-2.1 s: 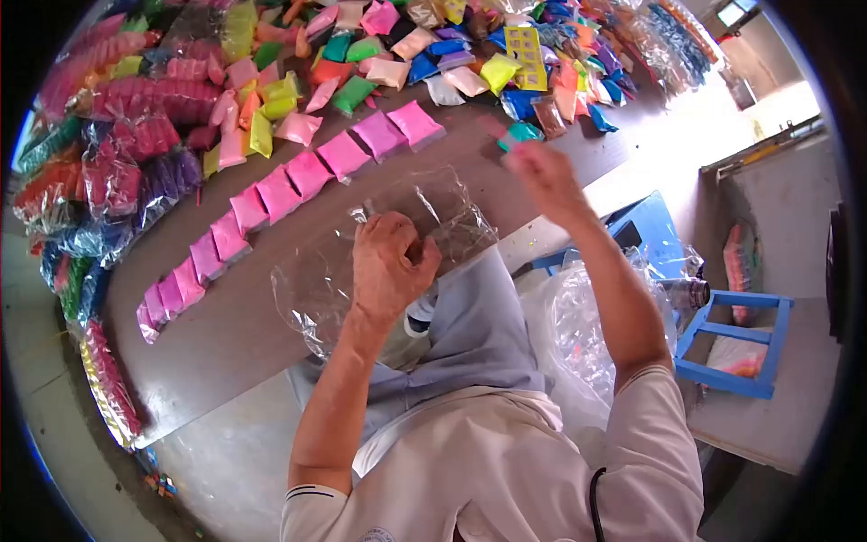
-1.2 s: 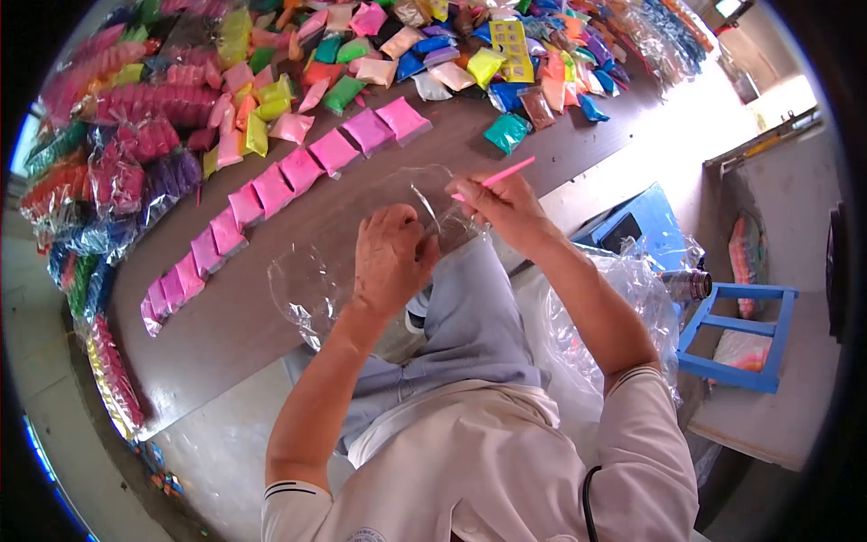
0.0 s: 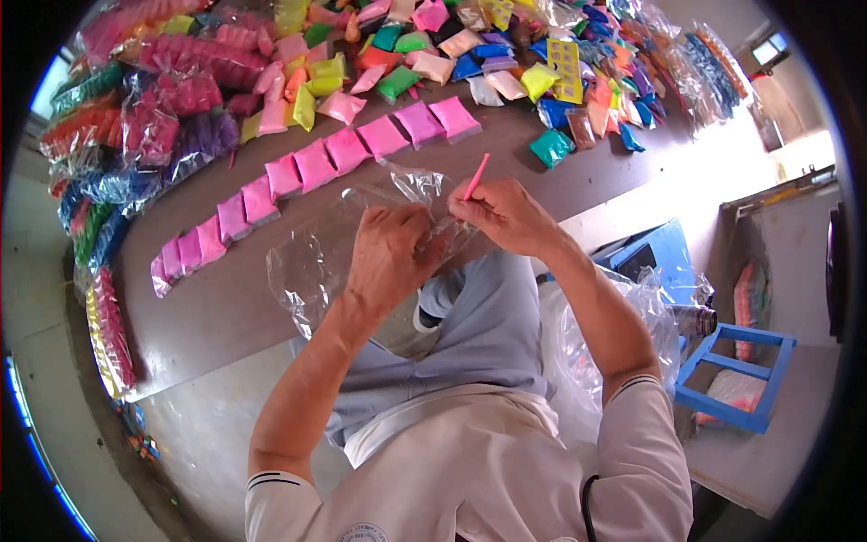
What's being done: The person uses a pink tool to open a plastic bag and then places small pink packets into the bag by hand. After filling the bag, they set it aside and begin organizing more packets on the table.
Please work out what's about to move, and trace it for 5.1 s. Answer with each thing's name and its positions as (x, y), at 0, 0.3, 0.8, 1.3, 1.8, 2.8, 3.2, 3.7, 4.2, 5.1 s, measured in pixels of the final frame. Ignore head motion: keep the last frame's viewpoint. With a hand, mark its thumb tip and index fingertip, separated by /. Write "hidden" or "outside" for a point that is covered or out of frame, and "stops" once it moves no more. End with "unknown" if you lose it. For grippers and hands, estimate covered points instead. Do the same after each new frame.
thin pink tool: (475, 180) (492, 171) (506, 146) (433, 162) (492, 221) (465, 170) (445, 187) (448, 182) (437, 166) (433, 172)
clear plastic bag: (366, 244) (376, 234) (444, 262) (435, 274) (448, 233) (477, 223) (470, 223) (472, 220) (481, 211) (481, 212)
left hand: (438, 236)/(427, 228) (449, 228)/(431, 228) (412, 213)/(399, 211) (414, 219)/(391, 207) (411, 218)/(406, 247) (406, 230)/(395, 254) (395, 196)/(367, 217) (388, 190)/(372, 209) (393, 198)/(380, 211) (390, 182)/(376, 196)
right hand: (455, 206)/(461, 208) (474, 195)/(476, 192) (499, 175)/(505, 171) (444, 194)/(449, 186) (444, 239)/(442, 245) (439, 179)/(443, 180) (436, 189)/(435, 184) (436, 200)/(434, 195) (424, 171)/(428, 171) (416, 180)/(422, 183)

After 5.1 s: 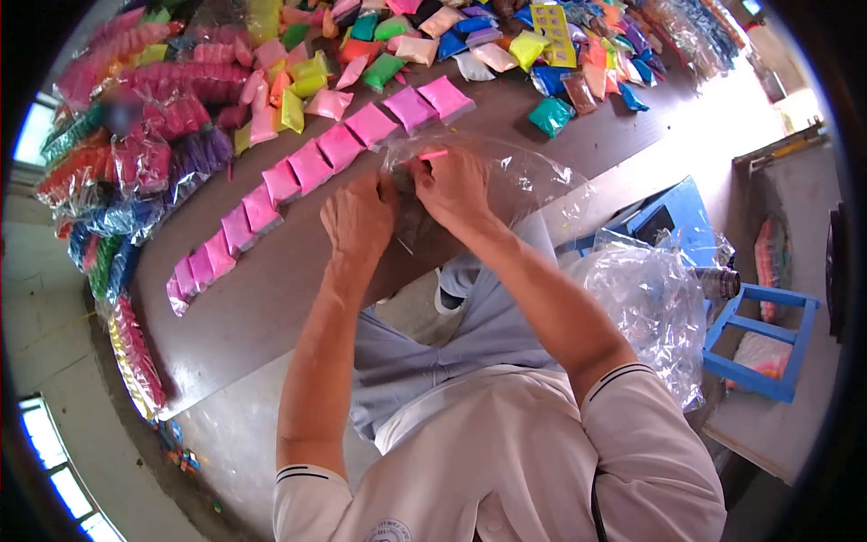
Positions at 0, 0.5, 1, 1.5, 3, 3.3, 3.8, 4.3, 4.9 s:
thin pink tool: (429, 156) (432, 163) (444, 164) (433, 171) (436, 179) (434, 181) (434, 174) (433, 176) (455, 173)
left hand: (387, 172)/(375, 189) (384, 183)/(375, 192) (388, 192)/(381, 203) (390, 186)/(381, 202) (385, 191)/(377, 207) (385, 193)/(376, 211) (386, 189)/(376, 204) (384, 193)/(377, 211) (384, 195)/(376, 214)
right hand: (413, 167)/(420, 168) (416, 166)/(425, 168) (429, 159)/(435, 158) (417, 175)/(422, 176) (419, 180)/(423, 179) (422, 175)/(427, 177) (419, 171)/(422, 170) (422, 173)/(425, 171) (428, 177)/(429, 173)

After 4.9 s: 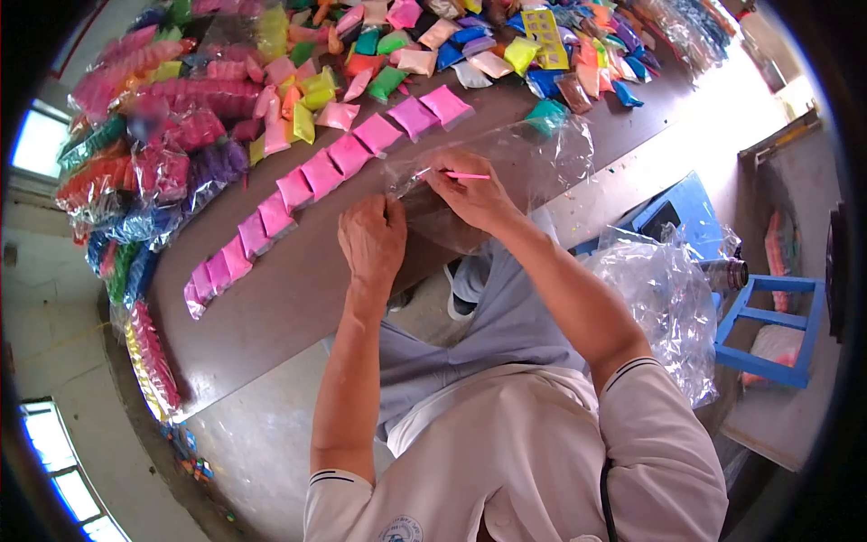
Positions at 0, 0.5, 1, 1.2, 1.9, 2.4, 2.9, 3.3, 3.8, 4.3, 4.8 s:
thin pink tool: (457, 175) (473, 277) (453, 327) (471, 297) (497, 175) (537, 156) (484, 218) (486, 168) (459, 188) (467, 166) (464, 166)
clear plastic bag: (493, 179) (502, 231) (495, 257) (486, 260) (446, 255) (462, 242) (468, 247) (465, 247) (459, 248) (467, 242) (460, 247)
left hand: (391, 198)/(384, 216) (396, 210)/(404, 236) (399, 222)/(410, 253) (391, 222)/(407, 257) (341, 251)/(382, 267) (410, 228)/(398, 244) (434, 235)/(413, 240) (432, 236)/(412, 241) (435, 236)/(419, 243) (445, 230)/(435, 235) (446, 229)/(436, 233)
right hand: (431, 180)/(432, 176) (452, 273)/(450, 266) (421, 325)/(423, 318) (428, 299)/(432, 297) (506, 162)/(501, 175) (509, 157)/(511, 165) (460, 202)/(459, 194) (466, 166)/(467, 163) (450, 181)/(447, 175) (449, 164)/(454, 162) (451, 166)/(456, 163)

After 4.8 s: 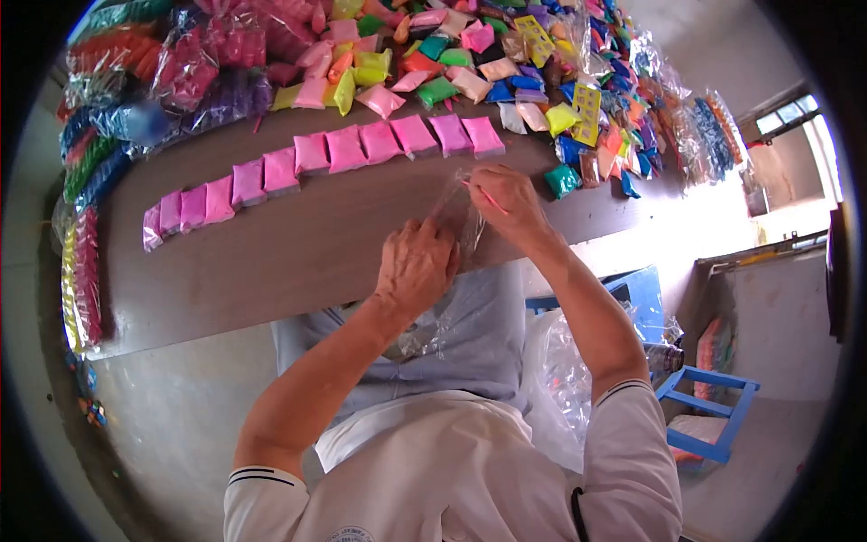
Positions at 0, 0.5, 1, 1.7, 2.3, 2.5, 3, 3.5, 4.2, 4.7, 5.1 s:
thin pink tool: (486, 196) (489, 205) (476, 217) (479, 202) (481, 196) (482, 205) (482, 220) (483, 222) (495, 194) (489, 192) (575, 221)
clear plastic bag: (458, 268) (460, 269) (459, 268) (458, 269) (458, 267) (458, 271) (456, 271) (457, 269) (461, 265) (461, 263) (477, 257)
right hand: (475, 192)/(480, 191) (475, 197)/(481, 196) (466, 207)/(470, 205) (467, 195)/(469, 190) (473, 191)/(477, 190) (475, 201)/(481, 202) (468, 202)/(479, 206) (472, 202)/(483, 207) (485, 186)/(493, 189) (481, 190)/(486, 188) (549, 205)/(546, 206)

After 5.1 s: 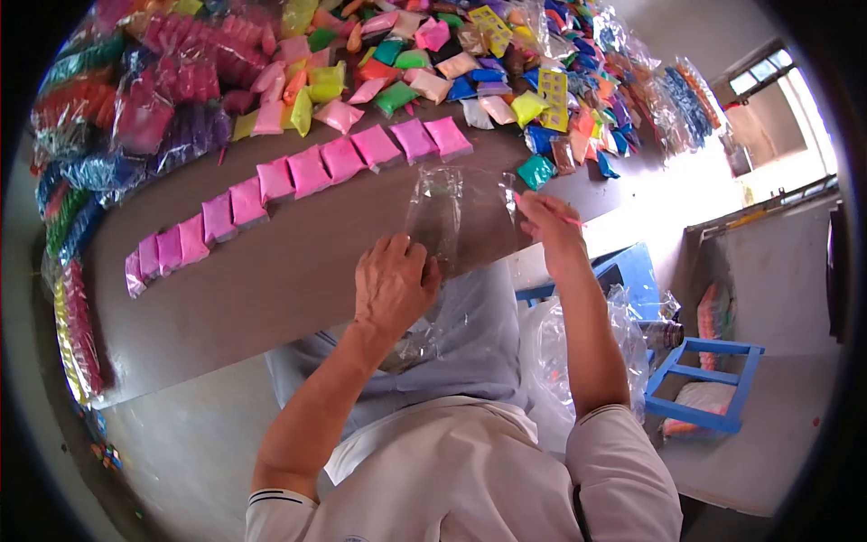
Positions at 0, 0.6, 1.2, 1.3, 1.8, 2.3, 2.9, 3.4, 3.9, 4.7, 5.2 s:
thin pink tool: (553, 213) (494, 291) (418, 292) (441, 294) (484, 250) (474, 242) (449, 268) (440, 263) (456, 231) (460, 228) (472, 211)
clear plastic bag: (455, 264) (452, 292) (408, 289) (410, 283) (432, 286) (424, 280) (406, 283) (419, 291) (414, 278) (417, 300) (412, 313)
left hand: (429, 263)/(416, 268) (413, 268)/(395, 279) (382, 306)/(386, 299) (367, 285)/(380, 296) (384, 263)/(388, 292) (389, 226)/(367, 232) (355, 225)/(341, 228) (430, 235)/(416, 235) (400, 240)/(392, 235) (417, 240)/(395, 240) (418, 242)/(403, 243)
right hand: (524, 200)/(521, 201) (458, 269)/(462, 261) (372, 287)/(365, 266) (401, 278)/(399, 262) (469, 237)/(479, 244) (460, 231)/(464, 226) (440, 253)/(446, 253) (432, 250)/(435, 244) (442, 220)/(444, 217) (441, 221)/(441, 215) (439, 224)/(440, 222)

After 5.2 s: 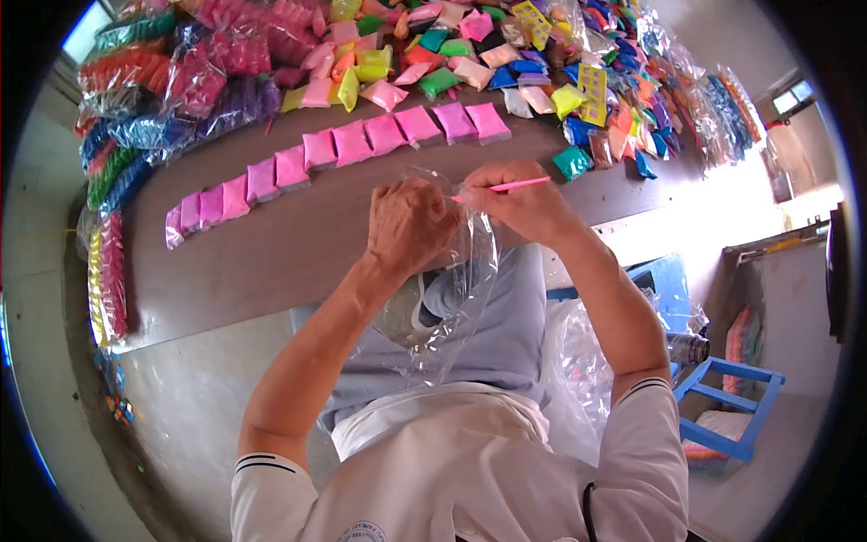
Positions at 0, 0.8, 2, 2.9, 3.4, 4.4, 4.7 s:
thin pink tool: (503, 187) (515, 199) (515, 212) (509, 218) (496, 218) (495, 223) (499, 214)
clear plastic bag: (436, 282) (442, 285) (462, 281) (458, 282) (438, 270) stops
right hand: (469, 196)/(471, 196) (475, 213)/(478, 217) (479, 230)/(478, 233) (493, 207)/(484, 217) (475, 199)/(465, 201) (474, 204)/(477, 198) (479, 201)/(478, 192)

